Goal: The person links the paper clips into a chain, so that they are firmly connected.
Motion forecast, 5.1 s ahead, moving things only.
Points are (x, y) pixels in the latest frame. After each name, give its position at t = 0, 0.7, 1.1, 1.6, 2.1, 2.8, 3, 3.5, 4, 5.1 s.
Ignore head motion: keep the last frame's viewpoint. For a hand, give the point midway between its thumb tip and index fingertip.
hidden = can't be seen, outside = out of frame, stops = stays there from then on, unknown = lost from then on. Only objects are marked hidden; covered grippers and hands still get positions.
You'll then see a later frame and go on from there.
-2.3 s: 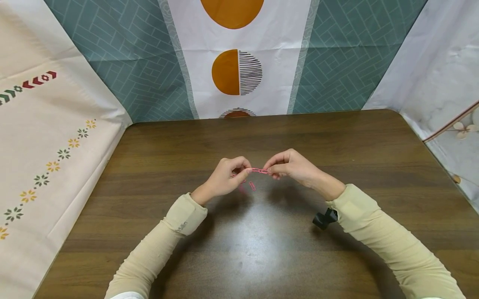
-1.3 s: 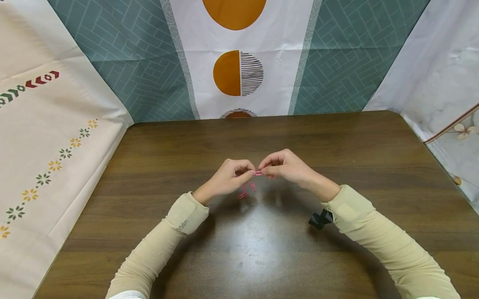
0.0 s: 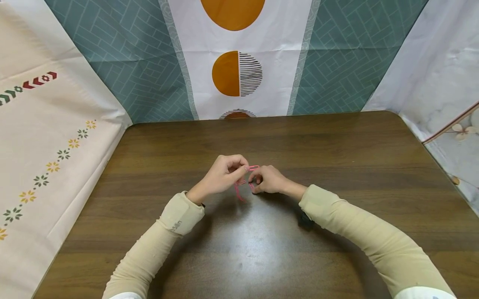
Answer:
pink paper clip: (253, 188) (255, 187) (257, 188) (263, 178) (269, 174) (272, 173) (273, 173) (271, 174) (269, 173) (274, 170)
right hand: (250, 188) (255, 189) (256, 190) (259, 182) (266, 176) (266, 172) stops

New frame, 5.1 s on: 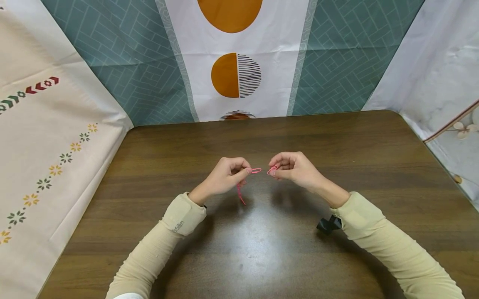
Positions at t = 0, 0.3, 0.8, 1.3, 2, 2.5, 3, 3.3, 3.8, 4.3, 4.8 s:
pink paper clip: (272, 170) (272, 170) (275, 168) (272, 169) (267, 174) (270, 175) (263, 171) (274, 181) (275, 180) (276, 177) (273, 172)
left hand: (248, 174) (248, 174) (248, 175) (248, 175) (250, 177) (250, 178) (257, 182) (251, 181) (250, 180) (249, 180) (251, 177)
right hand: (268, 172) (268, 170) (271, 169) (270, 170) (267, 173) (267, 171) (264, 167) (270, 177) (276, 185) (274, 179) (271, 176)

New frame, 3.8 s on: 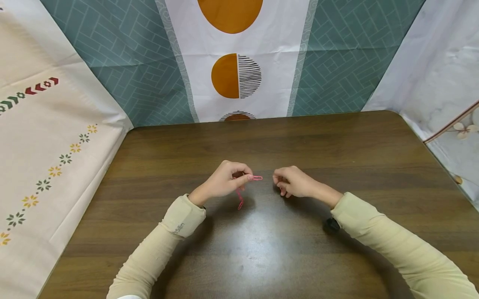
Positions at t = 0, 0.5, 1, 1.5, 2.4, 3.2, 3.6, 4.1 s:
pink paper clip chain: (240, 189) (241, 189) (242, 188) (242, 189) (255, 176) stops
pink paper clip: (275, 181) (277, 177) (274, 173) (267, 169) stops
right hand: (276, 186) (274, 179) (272, 176) (267, 174) stops

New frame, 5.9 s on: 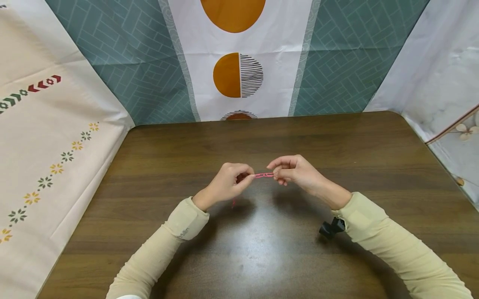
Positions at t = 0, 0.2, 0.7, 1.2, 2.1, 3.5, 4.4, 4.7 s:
pink paper clip chain: (258, 176) (257, 176) (258, 178) (245, 186) (228, 188) (233, 189) (238, 190) (238, 190)
pink paper clip: (269, 175) (268, 176) (264, 176) (257, 174) (245, 168) (251, 171) (258, 173) (258, 174)
pink paper clip: hidden hidden hidden hidden (241, 185) (258, 179) (264, 172) (264, 173)
left hand: (251, 178) (253, 176) (257, 179) (250, 178) (239, 174) (244, 177) (250, 178) (249, 179)
right hand: (269, 172) (269, 171) (265, 173) (258, 170) (241, 185) (258, 179) (264, 173) (264, 174)

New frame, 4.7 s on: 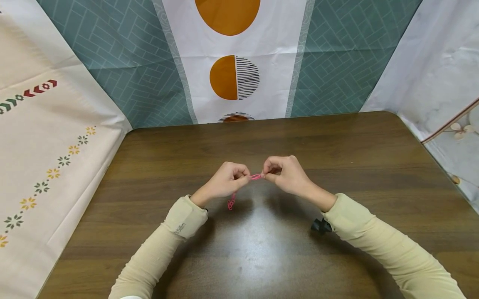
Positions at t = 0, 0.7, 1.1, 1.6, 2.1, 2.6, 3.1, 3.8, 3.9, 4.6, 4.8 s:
pink paper clip chain: (235, 193) (232, 193) (232, 193) (232, 193) (239, 191) (233, 188) (225, 188) stops
pink paper clip: (261, 175) (259, 175) (259, 174) (261, 172) (258, 173) (248, 168) (243, 166) stops
left hand: (246, 182) (243, 185) (243, 185) (246, 181) (254, 179) (242, 176) (237, 172) stops
right hand: (261, 176) (263, 176) (264, 172) (266, 170) (261, 170) (255, 169) (241, 173) (239, 177) (241, 177) (242, 179) (244, 182)

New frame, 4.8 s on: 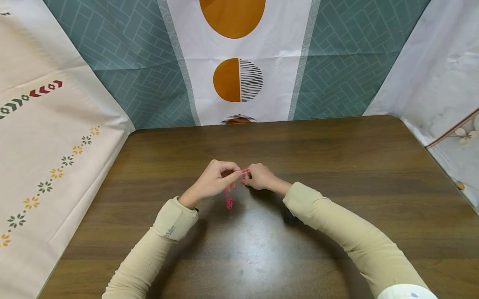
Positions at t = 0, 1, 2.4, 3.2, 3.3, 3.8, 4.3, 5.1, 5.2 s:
pink paper clip chain: (229, 190) (230, 191) (235, 190) (233, 189) (233, 189) (230, 191) (232, 191) (220, 189) (219, 189)
pink paper clip: (243, 181) (261, 171) (256, 169) (257, 172) (257, 173) (257, 172) (250, 173) (238, 167) (238, 167)
right hand: (246, 184) (262, 174) (256, 172) (258, 174) (258, 174) (257, 171) (250, 172) (233, 184) (230, 184)

